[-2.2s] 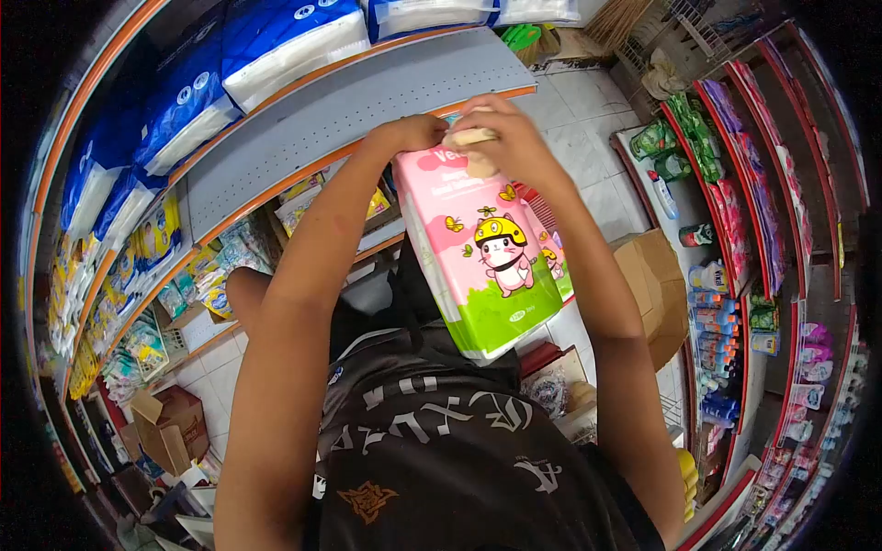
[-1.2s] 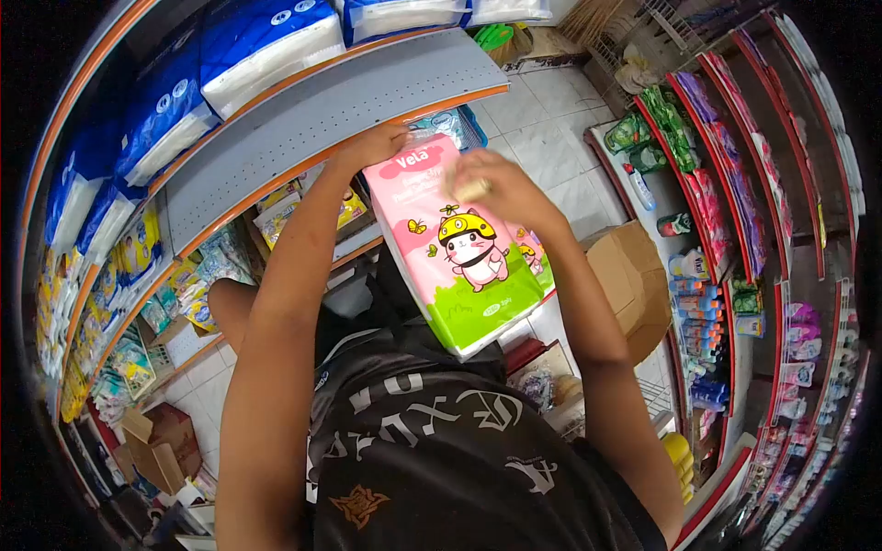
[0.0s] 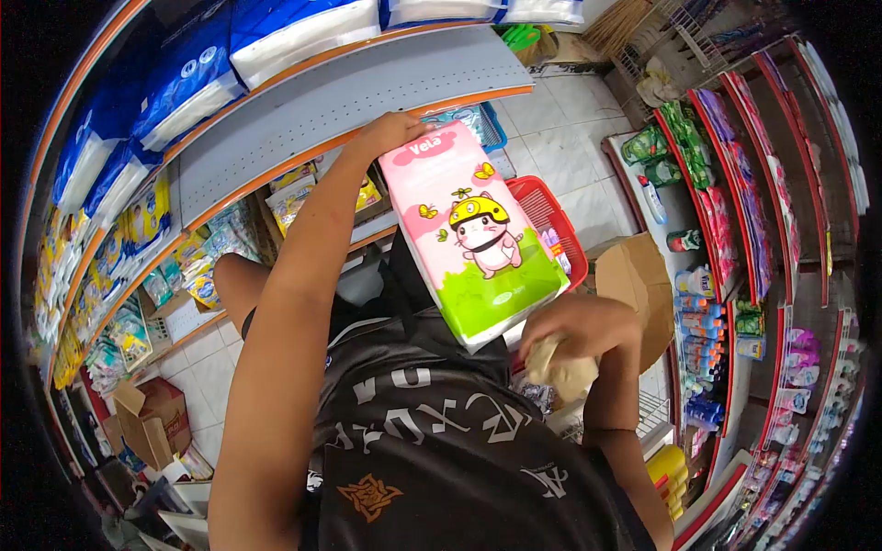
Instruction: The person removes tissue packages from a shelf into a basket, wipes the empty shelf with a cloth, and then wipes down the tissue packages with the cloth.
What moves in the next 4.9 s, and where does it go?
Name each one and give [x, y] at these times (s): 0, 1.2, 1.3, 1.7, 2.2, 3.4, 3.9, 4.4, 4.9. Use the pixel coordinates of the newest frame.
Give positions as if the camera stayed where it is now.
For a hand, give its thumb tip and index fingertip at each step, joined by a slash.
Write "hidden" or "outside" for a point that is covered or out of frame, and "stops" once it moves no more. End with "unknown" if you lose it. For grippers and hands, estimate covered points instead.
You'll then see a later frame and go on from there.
pink and green tissue package: [471, 227] [463, 227] [462, 226] [455, 227] [445, 226] [457, 226] [451, 226] [449, 221] [456, 236]
beige cloth: [560, 369] [543, 312] [548, 317] [567, 371] [542, 212] [528, 173] [513, 323] [438, 323] [455, 168]
left hand: [432, 128]/[419, 137] [438, 125]/[430, 131] [438, 118]/[432, 128] [450, 114]/[455, 121] [429, 77]/[458, 94] [463, 77]/[465, 92] [444, 93]/[449, 95] [452, 107]/[456, 107] [455, 102]/[468, 106]
right hand: [555, 363]/[529, 356] [541, 281]/[526, 265] [540, 277]/[524, 266] [556, 382]/[528, 344] [531, 184]/[542, 156] [521, 166]/[526, 143] [500, 331]/[476, 315] [451, 335]/[430, 331] [465, 191]/[471, 174]

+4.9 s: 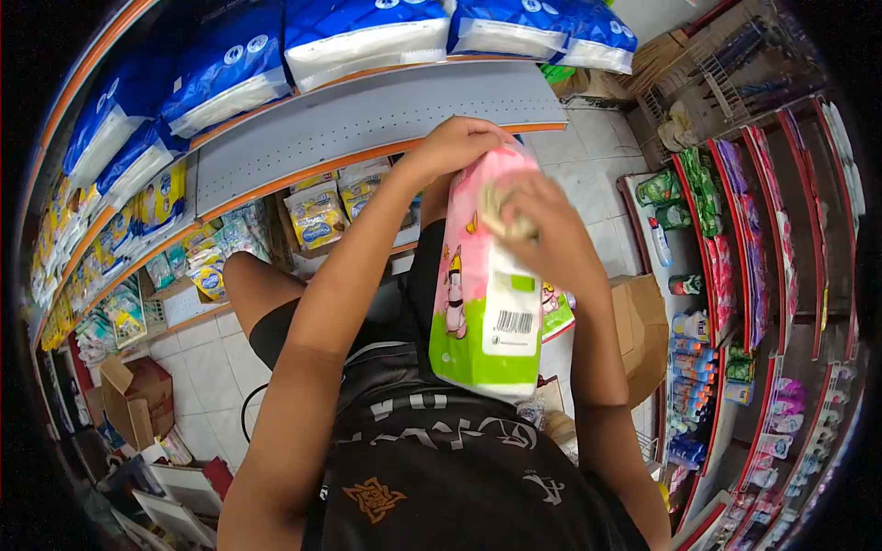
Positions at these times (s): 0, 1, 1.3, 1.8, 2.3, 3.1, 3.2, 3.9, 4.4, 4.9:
pink and green tissue package: [487, 273] [500, 279] [500, 279] [494, 274] [497, 272] [484, 269] [484, 268] [483, 266] [428, 259] [432, 248]
beige cloth: [502, 211] [549, 252] [551, 244] [521, 171] [585, 266] [566, 189] [529, 151] [544, 163] [546, 338] [536, 278]
left hand: [503, 139]/[512, 144] [517, 239]/[526, 215] [540, 217]/[556, 195] [508, 143]/[513, 141] [519, 157]/[517, 153] [488, 138]/[499, 144] [483, 137]/[497, 144] [494, 148]/[498, 143] [427, 143]/[423, 133] [406, 174]/[394, 144]
right hand: [507, 235]/[518, 220] [617, 236]/[608, 211] [548, 266]/[551, 213] [543, 194]/[524, 160] [596, 253]/[590, 205] [567, 173]/[572, 132] [531, 167]/[535, 130] [550, 151]/[550, 125] [559, 306]/[541, 298] [555, 250]/[546, 236]

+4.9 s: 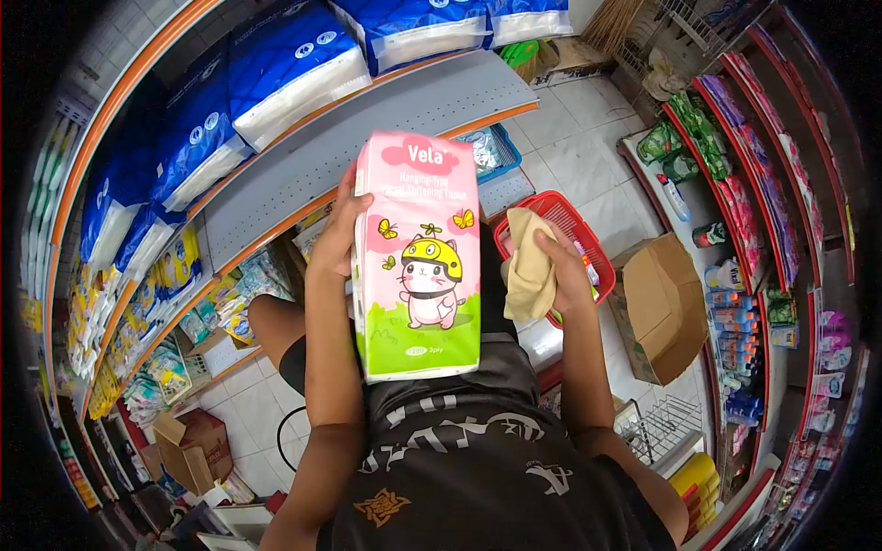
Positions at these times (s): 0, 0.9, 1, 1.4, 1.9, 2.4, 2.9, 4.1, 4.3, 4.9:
pink and green tissue package: [418, 258] [460, 260] [460, 260] [466, 268] [465, 266] [454, 259] [467, 276] [463, 268] [459, 270] [461, 289]
beige cloth: [528, 264] [495, 156] [441, 136] [411, 167] [442, 390] [405, 294] [467, 258] [478, 200] [437, 179] [452, 223]
left hand: [373, 195]/[363, 170] [402, 159]/[391, 147] [405, 141]/[396, 136] [423, 156]/[432, 160] [422, 163]/[429, 166] [412, 160]/[422, 168] [418, 158]/[428, 164] [423, 159]/[426, 173] [418, 159]/[422, 170] [416, 161]/[420, 167]
right hand: [540, 232]/[530, 219] [504, 121]/[500, 105] [453, 126]/[441, 106] [416, 177]/[415, 165] [458, 393]/[458, 392] [423, 296]/[424, 291] [430, 203]/[428, 184] [454, 186]/[437, 161] [436, 201]/[432, 184] [439, 208]/[425, 171]

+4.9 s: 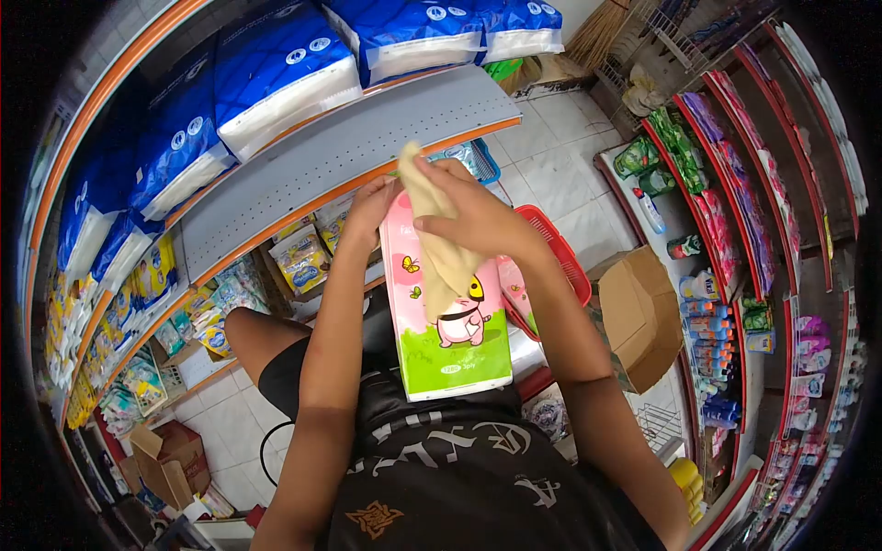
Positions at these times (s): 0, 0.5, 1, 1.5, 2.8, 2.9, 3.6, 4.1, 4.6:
pink and green tissue package: [444, 306] [433, 277] [436, 263] [450, 288] [452, 286] [452, 285] [430, 288] stops
beige cloth: [438, 241] [440, 392] [390, 310] [416, 200] [480, 308] [492, 229] [510, 371] [423, 301] [446, 188]
left hand: [400, 176]/[404, 182] [396, 179]/[396, 188] [395, 178]/[396, 188] [410, 176]/[411, 180] [447, 180]/[434, 178] [457, 179]/[450, 175] [454, 182]/[446, 197] [443, 187]/[435, 185] [430, 193]/[437, 188]
right hand: [425, 226]/[412, 188] [425, 389]/[426, 365] [395, 313]/[396, 291] [417, 188]/[426, 173] [496, 313]/[500, 297] [500, 216]/[506, 208] [504, 374]/[502, 361] [429, 317]/[427, 300] [452, 191]/[460, 180]

